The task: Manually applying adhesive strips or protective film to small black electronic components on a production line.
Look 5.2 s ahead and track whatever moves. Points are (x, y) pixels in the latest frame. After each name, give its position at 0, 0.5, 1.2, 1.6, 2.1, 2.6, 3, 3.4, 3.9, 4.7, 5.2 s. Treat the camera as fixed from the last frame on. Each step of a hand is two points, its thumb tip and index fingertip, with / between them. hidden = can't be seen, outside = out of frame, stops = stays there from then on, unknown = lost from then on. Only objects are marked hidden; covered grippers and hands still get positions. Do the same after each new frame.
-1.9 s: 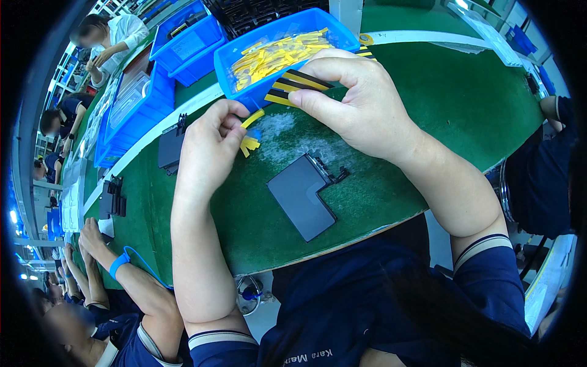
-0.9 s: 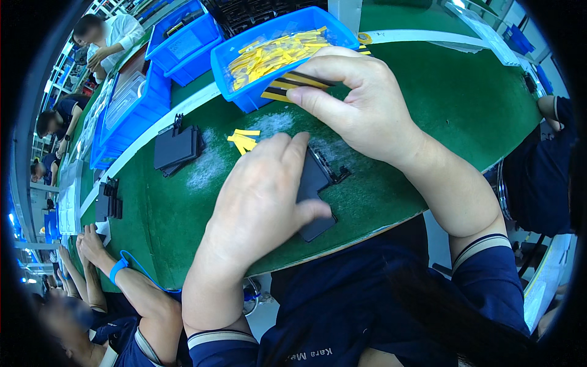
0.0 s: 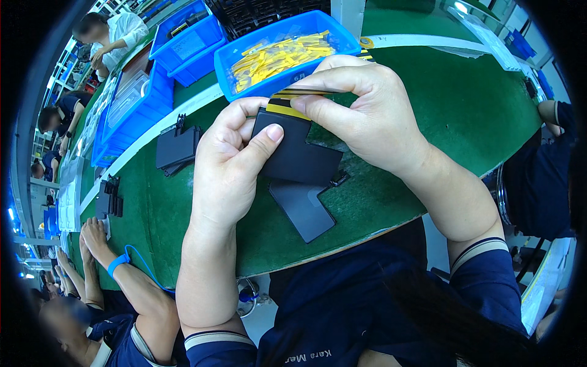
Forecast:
black L-shaped plastic component: (293, 152) (293, 154) (286, 147) (281, 140) (283, 138) (284, 140) (287, 137) (286, 137) (174, 144) stops
black L-shaped plastic component: (302, 206) (302, 206) (302, 206) (302, 206) (302, 206) (302, 206) (302, 206) (302, 206) (302, 206) (302, 206) (314, 194)
clear sheet of adhesive strips: (301, 94) (307, 103) (303, 63) (285, 101) (299, 75) (296, 82) (302, 77) (306, 95) (298, 92) (296, 82) (289, 98)
yellow backing strip: (288, 111) (277, 109) (279, 108) (269, 110) (266, 98) (269, 100) (273, 100) (273, 105) (268, 113) (264, 130) (249, 133)
yellow backing strip: (288, 96) (291, 84) (295, 66) (278, 104) (290, 79) (285, 88) (289, 79) (291, 93) (286, 97) (289, 91) (282, 106)
yellow backing strip: (306, 91) (306, 77) (306, 59) (284, 98) (307, 69) (297, 81) (309, 73) (310, 94) (303, 89) (298, 73) (286, 94)
left hand: (278, 125)/(277, 103) (283, 125)/(282, 102) (268, 120)/(268, 101) (265, 115)/(259, 86) (257, 114)/(250, 87) (260, 115)/(253, 90) (269, 116)/(252, 93) (268, 121)/(253, 101) (140, 121)/(138, 121) (257, 124)/(256, 108) (324, 222)/(310, 155)
right hand: (303, 101)/(294, 87) (304, 108)/(307, 98) (322, 77)/(324, 63) (304, 112)/(302, 101) (313, 91)/(314, 79) (308, 97)/(306, 83) (311, 91)/(318, 82) (304, 107)/(314, 101) (300, 109)/(306, 101) (301, 82)/(300, 73) (298, 100)/(299, 87)

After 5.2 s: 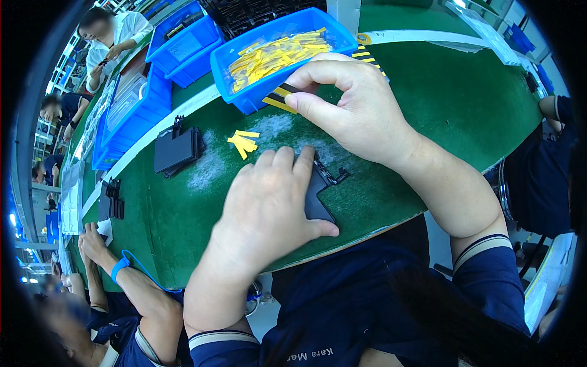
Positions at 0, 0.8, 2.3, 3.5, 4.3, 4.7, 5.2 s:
black L-shaped plastic component: (314, 195) (290, 160) (280, 145) (281, 139) (281, 138) (286, 138) (173, 144)
clear sheet of adhesive strips: (286, 97) (284, 100) (275, 123) (281, 80) (280, 83) (295, 92) (287, 97)
yellow backing strip: (280, 106) (285, 121) (264, 102) (262, 99) (260, 98) (268, 103) (259, 116)
yellow backing strip: (283, 93) (281, 99) hidden (277, 81) (276, 83) (288, 91) (280, 96)
left hand: (325, 223)/(310, 155) (273, 124)/(278, 109) (259, 118)/(253, 91) (256, 116)/(247, 89) (257, 115)/(246, 90) (271, 123)/(255, 97) (138, 125)/(134, 118)
right hand: (295, 99)/(296, 85) (300, 97)/(292, 89) (301, 117)/(299, 113) (308, 87)/(309, 75) (305, 86)/(307, 78) (302, 100)/(312, 95) (292, 109)/(299, 102)

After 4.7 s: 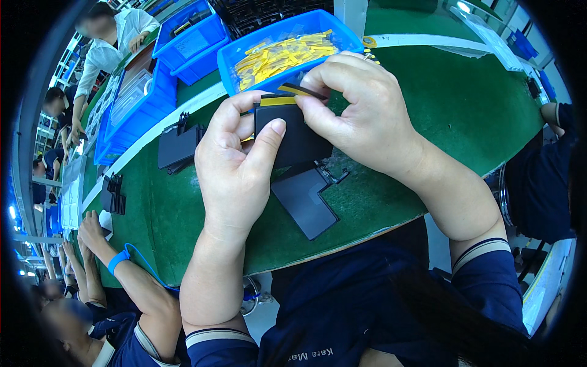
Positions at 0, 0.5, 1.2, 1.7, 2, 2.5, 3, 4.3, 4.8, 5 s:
black L-shaped plastic component: (292, 137) (178, 140) (174, 145) stops
black L-shaped plastic component: (304, 197) (304, 197) (304, 197) (304, 197) (304, 197) (309, 192) (297, 156) (290, 148) (288, 141) (286, 140)
clear sheet of adhesive strips: (302, 92) (293, 97) (291, 121) (299, 88) (289, 96) (290, 101) (288, 106) (298, 80) (285, 110) (287, 102)
yellow backing strip: (278, 101) (269, 113) (284, 136) (263, 132) (256, 132) (252, 133) hidden hidden hidden hidden
yellow backing strip: (295, 91) (287, 96) (286, 123) (296, 93) (288, 100) (293, 111) (295, 118) (282, 110) (274, 106) (269, 101)
left hand: (277, 121)/(263, 95) (144, 120)/(139, 113) (270, 124)/(269, 102) (248, 124)/(252, 115) (265, 140)/(252, 119) (316, 185)/(306, 155) (285, 125)/(286, 111) (271, 118)/(269, 103) (272, 119)/(262, 95) (262, 111)/(255, 87)
right hand: (309, 100)/(318, 95) (298, 108)/(305, 102) (297, 138)/(311, 135) (302, 90)/(301, 84) (301, 97)/(301, 89) (299, 98)/(294, 92) (298, 102)/(293, 97) (316, 90)/(316, 83) (304, 119)/(305, 110) (309, 94)/(315, 87)

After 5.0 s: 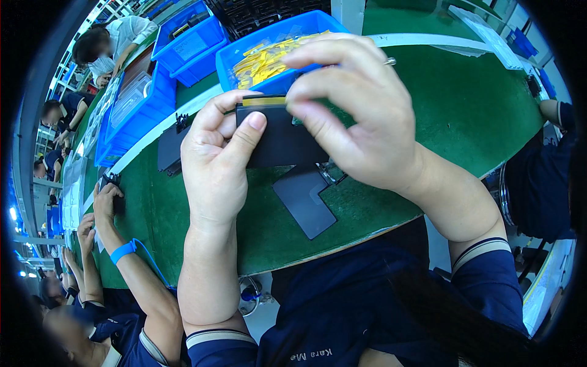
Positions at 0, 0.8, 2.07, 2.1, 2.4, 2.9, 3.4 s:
black L-shaped plastic component: (280, 139) (286, 141) (173, 145) stops
clear sheet of adhesive strips: (280, 103) (285, 93) (274, 122) (274, 122) (276, 126) (278, 117) (401, 50)
yellow backing strip: (264, 102) (270, 103) (263, 127) (262, 129) (262, 131) (253, 135) hidden
left hand: (257, 112)/(251, 89) (262, 114)/(254, 95) (261, 127)/(255, 102) (273, 133)/(269, 107) (265, 127)/(266, 113) (239, 128)/(232, 121) (243, 120)/(238, 108)
right hand: (301, 95)/(306, 89) (304, 95)/(303, 90) (290, 123)/(294, 123) (288, 127)/(292, 126) (284, 138)/(290, 133) (287, 117)/(290, 111) (405, 54)/(409, 52)

